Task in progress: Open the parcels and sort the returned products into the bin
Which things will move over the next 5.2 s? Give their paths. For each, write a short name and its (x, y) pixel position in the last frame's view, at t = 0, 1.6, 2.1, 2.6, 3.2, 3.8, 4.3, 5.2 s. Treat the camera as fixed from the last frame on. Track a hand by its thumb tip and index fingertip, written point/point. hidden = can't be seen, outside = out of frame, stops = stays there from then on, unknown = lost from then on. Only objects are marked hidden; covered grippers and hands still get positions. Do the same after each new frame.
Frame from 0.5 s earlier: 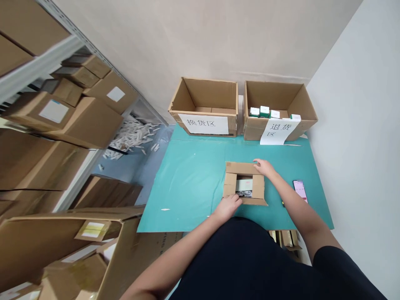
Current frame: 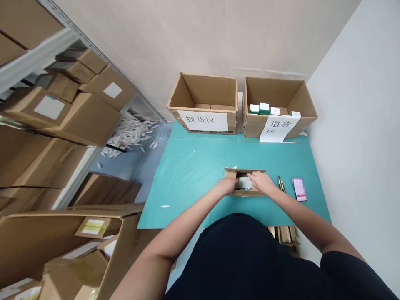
small brown cardboard shipping box: (245, 182) (245, 180) (245, 179) (245, 176) stops
green and white product box: (244, 182) (239, 182) (238, 179) (240, 168) (245, 189) (245, 201) (243, 205) (236, 199)
left hand: (234, 187)/(238, 182) (225, 186)/(221, 173) (223, 185)/(225, 179) unknown
right hand: (251, 180)/(247, 176) (252, 189)/(246, 176) (252, 185)/(247, 175) (254, 173)/(248, 162) (269, 199)/(254, 192) (262, 201)/(265, 177) (242, 216)/(234, 195) (240, 205)/(235, 198)

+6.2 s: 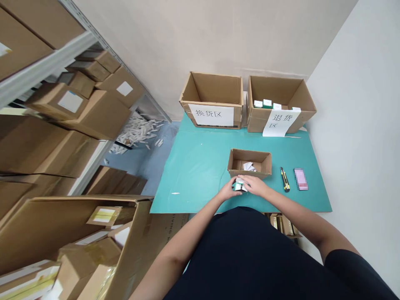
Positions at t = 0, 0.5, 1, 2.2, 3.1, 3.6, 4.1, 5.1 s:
green and white product box: (240, 185) (242, 183) (242, 183) (241, 183) (240, 183) (234, 181) stops
cream insulated bottle with strap: hidden hidden (240, 184) (240, 186) (245, 178) (253, 176) (251, 169) (253, 170)
left hand: (242, 194)/(240, 177) (242, 189)/(239, 177) (236, 184)/(238, 177) (238, 177)/(235, 180) (236, 175)/(236, 176) (230, 179)/(232, 174) (249, 189)/(242, 165) (245, 189)/(253, 177)
right hand: (244, 183)/(237, 177) (247, 174)/(244, 173) (245, 185)/(239, 179) (243, 186)/(238, 180) (250, 183)/(242, 171) (260, 172)/(258, 157) (257, 162)/(257, 146) (266, 152)/(252, 148)

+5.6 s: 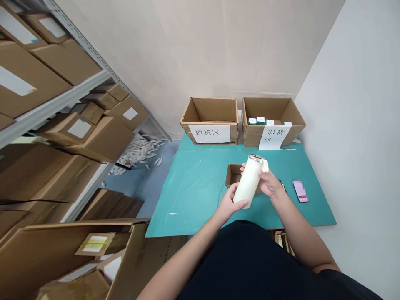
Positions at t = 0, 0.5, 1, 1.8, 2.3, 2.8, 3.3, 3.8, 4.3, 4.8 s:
cream insulated bottle with strap: (249, 181) (248, 181) (247, 180) (245, 182) (242, 183) (239, 189) (241, 189) (246, 202) (241, 204) (240, 199)
left hand: (247, 202)/(245, 185) (245, 200)/(246, 185) (248, 201)/(241, 182) (238, 197)/(245, 187) (241, 202)/(239, 185) (237, 210)/(243, 195) (226, 194)/(226, 189) (235, 200)/(231, 189) (231, 196)/(232, 188) (231, 192)/(234, 191)
right hand: (258, 172)/(249, 161) (256, 170)/(247, 161) (252, 172)/(249, 161) (254, 171)/(245, 161) (247, 172)/(245, 158) (240, 181)/(238, 162) (239, 191)/(241, 170) (247, 208)/(248, 187) (242, 214)/(242, 192) (241, 207)/(247, 188)

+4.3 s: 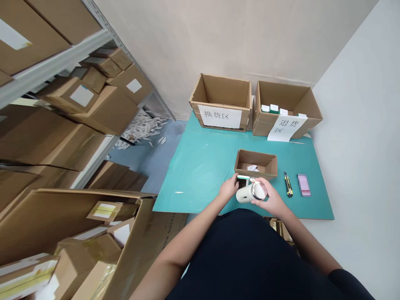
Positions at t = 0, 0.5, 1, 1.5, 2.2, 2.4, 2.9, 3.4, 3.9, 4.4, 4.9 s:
cream insulated bottle with strap: (251, 193) (249, 187) (253, 186) (250, 186) (245, 187) (243, 188) (242, 188) (242, 186) hidden hidden hidden
left hand: (237, 183)/(238, 175) (237, 179)/(239, 178) (238, 179)/(240, 179) (238, 179)/(239, 180) (239, 179)/(238, 181) (239, 179)/(238, 181) (239, 179)/(238, 181) (239, 179)/(238, 181) (242, 178)/(241, 178) (241, 187)/(242, 184) (240, 191)/(241, 190)
right hand: (251, 202)/(253, 181) (249, 195)/(256, 178) (253, 194)/(259, 178) (248, 194)/(252, 179) (245, 195)/(238, 182) (246, 195)/(237, 184) (246, 192)/(239, 185) (246, 190)/(241, 185) (250, 183)/(250, 181) (248, 187)/(247, 185) (248, 190)/(245, 189)

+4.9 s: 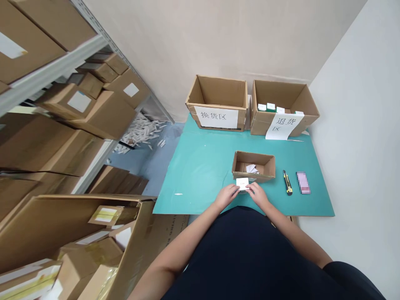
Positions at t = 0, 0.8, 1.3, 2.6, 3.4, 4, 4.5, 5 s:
green and white product box: (242, 184) (242, 186) (242, 186) (284, 123) (287, 105) (281, 117) (283, 111) (285, 111)
left hand: (239, 190)/(240, 189) (238, 195)/(239, 186) (242, 195)/(238, 180) (285, 123)/(288, 105) (289, 108)/(289, 96) (282, 114)/(282, 114) (276, 108)/(279, 105) (229, 153)/(225, 153)
right hand: (247, 189)/(244, 189) (246, 192)/(247, 186) (244, 194)/(245, 180) (291, 126)/(296, 107) (289, 108)/(293, 97) (282, 117)/(283, 113) (292, 105)/(288, 103) (279, 164)/(274, 164)

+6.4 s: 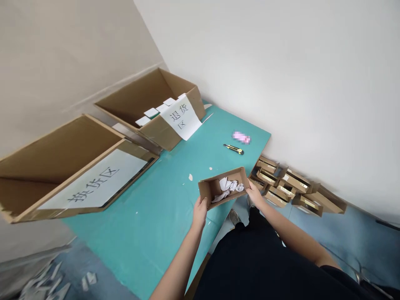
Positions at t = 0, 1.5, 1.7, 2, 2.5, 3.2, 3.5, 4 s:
small brown cardboard shipping box: (224, 187) (310, 222) (299, 211) stops
left hand: (207, 196)/(209, 193) (305, 215)/(303, 211) (298, 216)/(291, 208) (289, 216)/(281, 210) (288, 215)/(282, 211) (264, 207)/(261, 204) (243, 206)/(243, 204) (219, 213)/(222, 208)
right hand: (246, 189)/(243, 177) (330, 234)/(329, 227) (323, 233)/(323, 231) (315, 240)/(313, 239) (317, 236)/(314, 234) (304, 225)/(300, 220) (287, 218)/(284, 212) (256, 194)/(254, 187)

